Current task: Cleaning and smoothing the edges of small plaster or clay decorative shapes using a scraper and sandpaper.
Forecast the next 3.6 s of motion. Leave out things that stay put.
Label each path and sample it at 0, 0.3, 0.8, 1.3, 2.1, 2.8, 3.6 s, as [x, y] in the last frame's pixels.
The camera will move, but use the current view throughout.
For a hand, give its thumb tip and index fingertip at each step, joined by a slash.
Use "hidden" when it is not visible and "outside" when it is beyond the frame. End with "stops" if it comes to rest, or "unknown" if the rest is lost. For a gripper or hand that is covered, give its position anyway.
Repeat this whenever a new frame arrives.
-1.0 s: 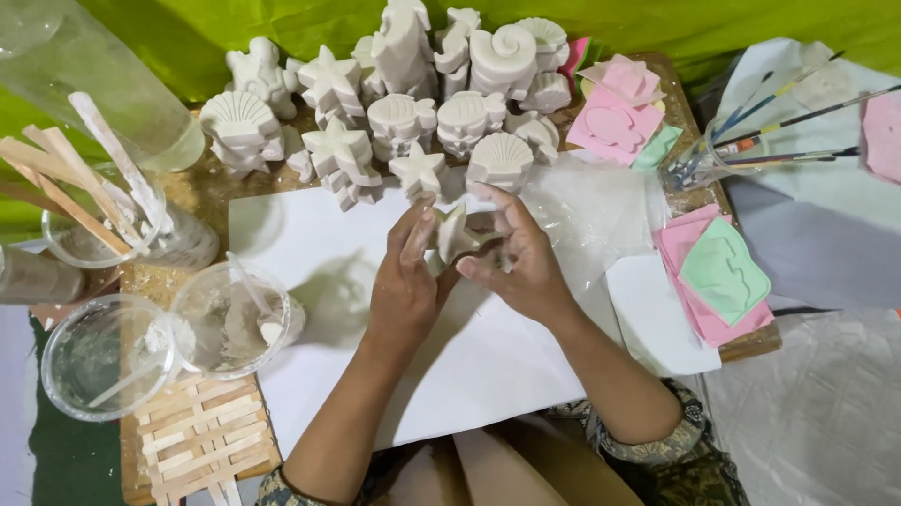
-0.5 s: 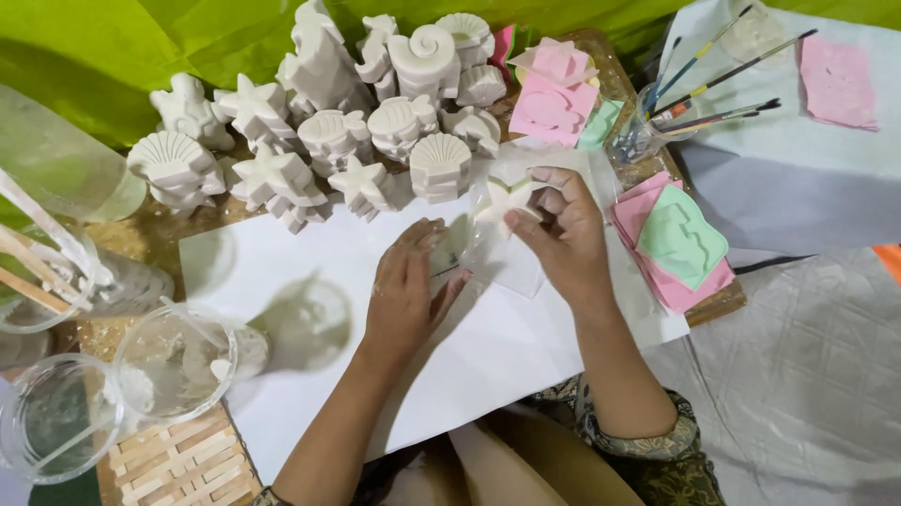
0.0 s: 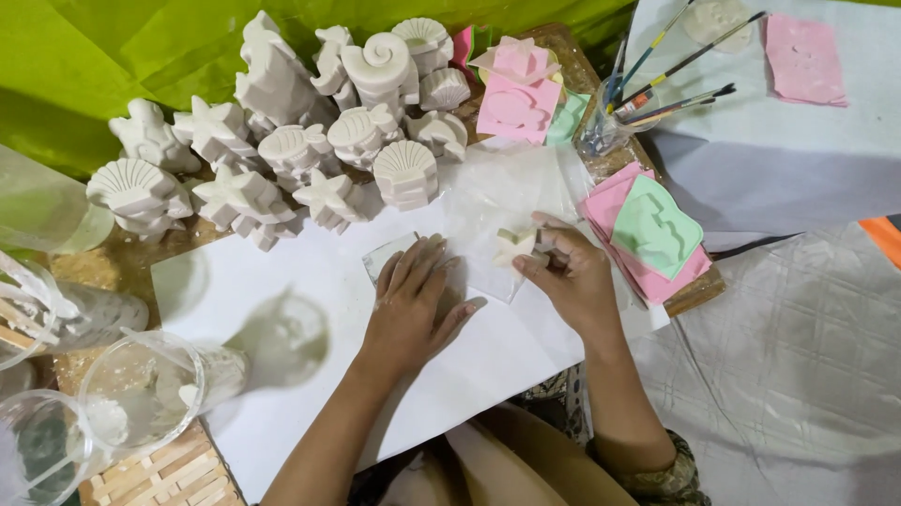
white plaster star: [517, 246] [516, 244] [521, 310] [433, 346] [445, 214] [361, 261] [427, 197]
clear plastic bag: [483, 257] [481, 262] [471, 263] [359, 267] [218, 260] [277, 343] [317, 252]
left hand: [477, 306]/[456, 263] [473, 302]/[450, 265] [389, 264]/[418, 275] [310, 248]/[348, 225] [254, 273]/[253, 278] [361, 322]/[372, 351] [295, 279]/[274, 257]
right hand: [520, 260]/[529, 237] [522, 259]/[527, 243] [522, 321]/[525, 286] [454, 352]/[438, 347] [470, 232]/[458, 207] [377, 251]/[342, 248] [441, 199]/[416, 176]

